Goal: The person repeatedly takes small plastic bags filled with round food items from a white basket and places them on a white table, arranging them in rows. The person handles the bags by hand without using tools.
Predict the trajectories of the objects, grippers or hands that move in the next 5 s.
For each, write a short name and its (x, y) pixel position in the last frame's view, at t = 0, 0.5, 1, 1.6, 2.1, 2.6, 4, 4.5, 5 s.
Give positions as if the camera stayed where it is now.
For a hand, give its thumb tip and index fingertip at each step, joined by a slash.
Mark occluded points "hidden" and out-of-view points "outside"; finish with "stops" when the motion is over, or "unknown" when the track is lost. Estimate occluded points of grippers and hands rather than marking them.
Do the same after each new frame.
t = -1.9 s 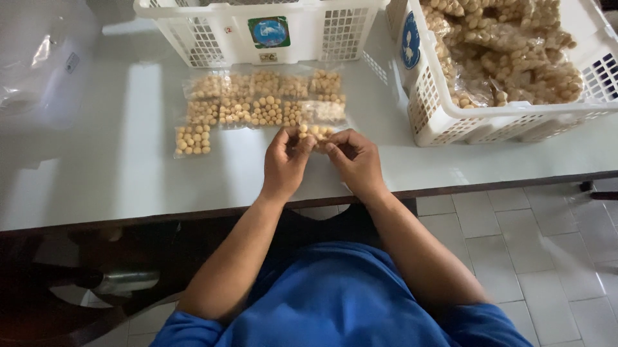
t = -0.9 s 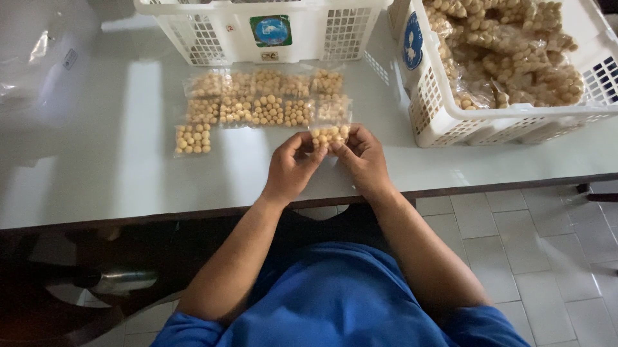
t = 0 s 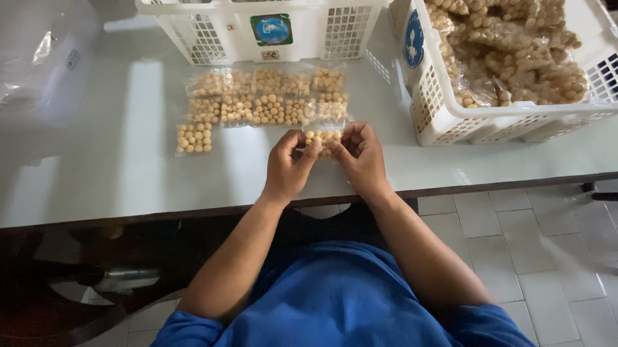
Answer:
small clear bag of round snacks: (323, 139) (253, 145) (233, 139) (236, 140) (232, 141) (226, 142) stops
small clear bag of round snacks: hidden hidden hidden hidden hidden (551, 30) (334, 148) (264, 140) (264, 140)
left hand: (317, 142)/(313, 149) (243, 143)/(231, 130) (263, 162)/(257, 153) (265, 156)/(252, 137) (269, 156)/(258, 139) (277, 160)/(271, 144) (327, 156)/(315, 129) (292, 155)/(291, 152) (294, 162)/(284, 146)
right hand: (331, 143)/(342, 135) (330, 146)/(337, 140) (328, 153)/(330, 153) (485, 66)/(483, 70) (504, 81)/(514, 69) (560, 30)/(593, 3) (338, 151)/(339, 139) (335, 156)/(337, 137) (345, 165)/(338, 155)

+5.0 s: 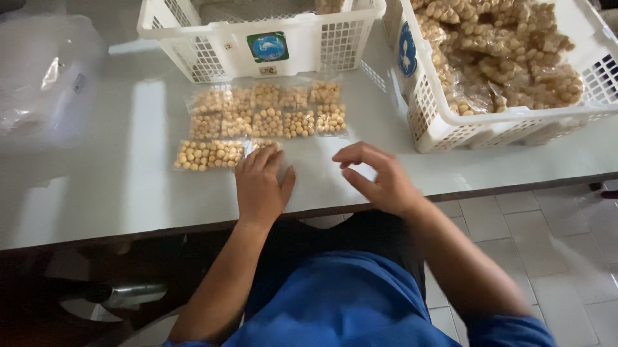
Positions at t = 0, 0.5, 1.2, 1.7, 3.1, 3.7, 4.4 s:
small clear bag of round snacks: hidden hidden (554, 66) (359, 155) (323, 154) (329, 146) (289, 151)
left hand: (293, 168)/(283, 153) (306, 177)/(301, 159) (305, 180)/(302, 165) (347, 193)/(341, 157) (317, 158)/(313, 153) (324, 165)/(323, 152) (301, 163)/(303, 150)
right hand: (343, 169)/(335, 159) (532, 53)/(528, 51) (560, 45)/(557, 63) (346, 152)/(361, 137) (332, 157)/(334, 150) (323, 166)/(332, 159) (339, 176)/(330, 167)

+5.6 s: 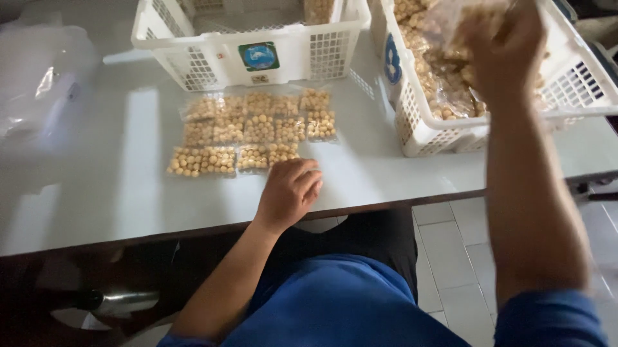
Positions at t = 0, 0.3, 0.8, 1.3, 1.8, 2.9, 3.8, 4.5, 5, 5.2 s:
small clear bag of round snacks: (471, 25) (346, 148) (329, 156) (330, 158) (329, 160) (325, 163) (339, 154) (318, 150) stops
left hand: (318, 181)/(320, 178) (332, 188)/(330, 174) (328, 167)/(321, 172) (328, 166)/(328, 170) (327, 170)/(321, 176) (328, 166)/(321, 181) (333, 181)/(329, 158) (342, 193)/(335, 165) stops
right hand: (479, 30)/(492, 20) (336, 148)/(349, 140) (334, 154)/(339, 159) (341, 158)/(342, 158) (341, 158)/(342, 156) (325, 171)/(330, 158) (330, 162)/(341, 138) (390, 150)/(387, 146) (522, 56)/(523, 58) (503, 60)/(501, 55)

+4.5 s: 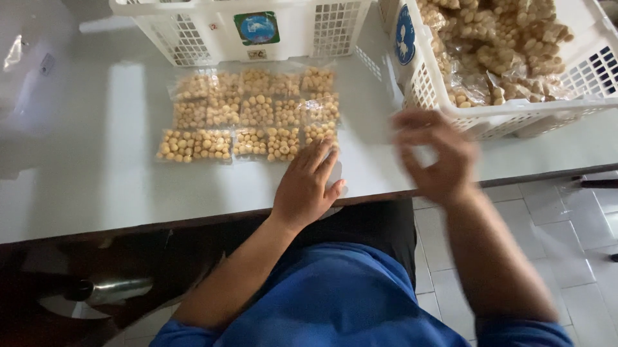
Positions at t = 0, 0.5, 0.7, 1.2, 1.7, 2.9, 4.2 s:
small clear bag of round snacks: hidden hidden hidden outside (353, 148) (326, 136) (307, 152)
left hand: (344, 181)/(338, 151) (342, 178)/(335, 149) (342, 179)/(336, 150) (345, 180)/(338, 154) (321, 171)/(315, 147) (289, 154)/(281, 124) (315, 167)/(303, 152)
right hand: (401, 138)/(397, 133) (538, 39)/(538, 41) (519, 42)/(516, 36) outside (364, 159)/(372, 145) (331, 149)/(336, 142) (318, 159)/(318, 155)

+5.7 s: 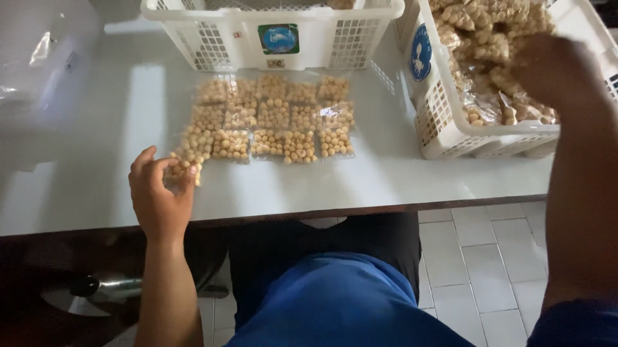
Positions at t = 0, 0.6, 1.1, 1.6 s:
small clear bag of round snacks: hidden hidden (444, 99) (319, 154)
left hand: (191, 170)/(176, 167) (287, 182)/(285, 173) (333, 196)/(333, 174) (321, 167)/(313, 150)
right hand: (508, 61)/(519, 65) (543, 78)/(546, 72) (453, 97)/(464, 96) (333, 157)/(342, 142)

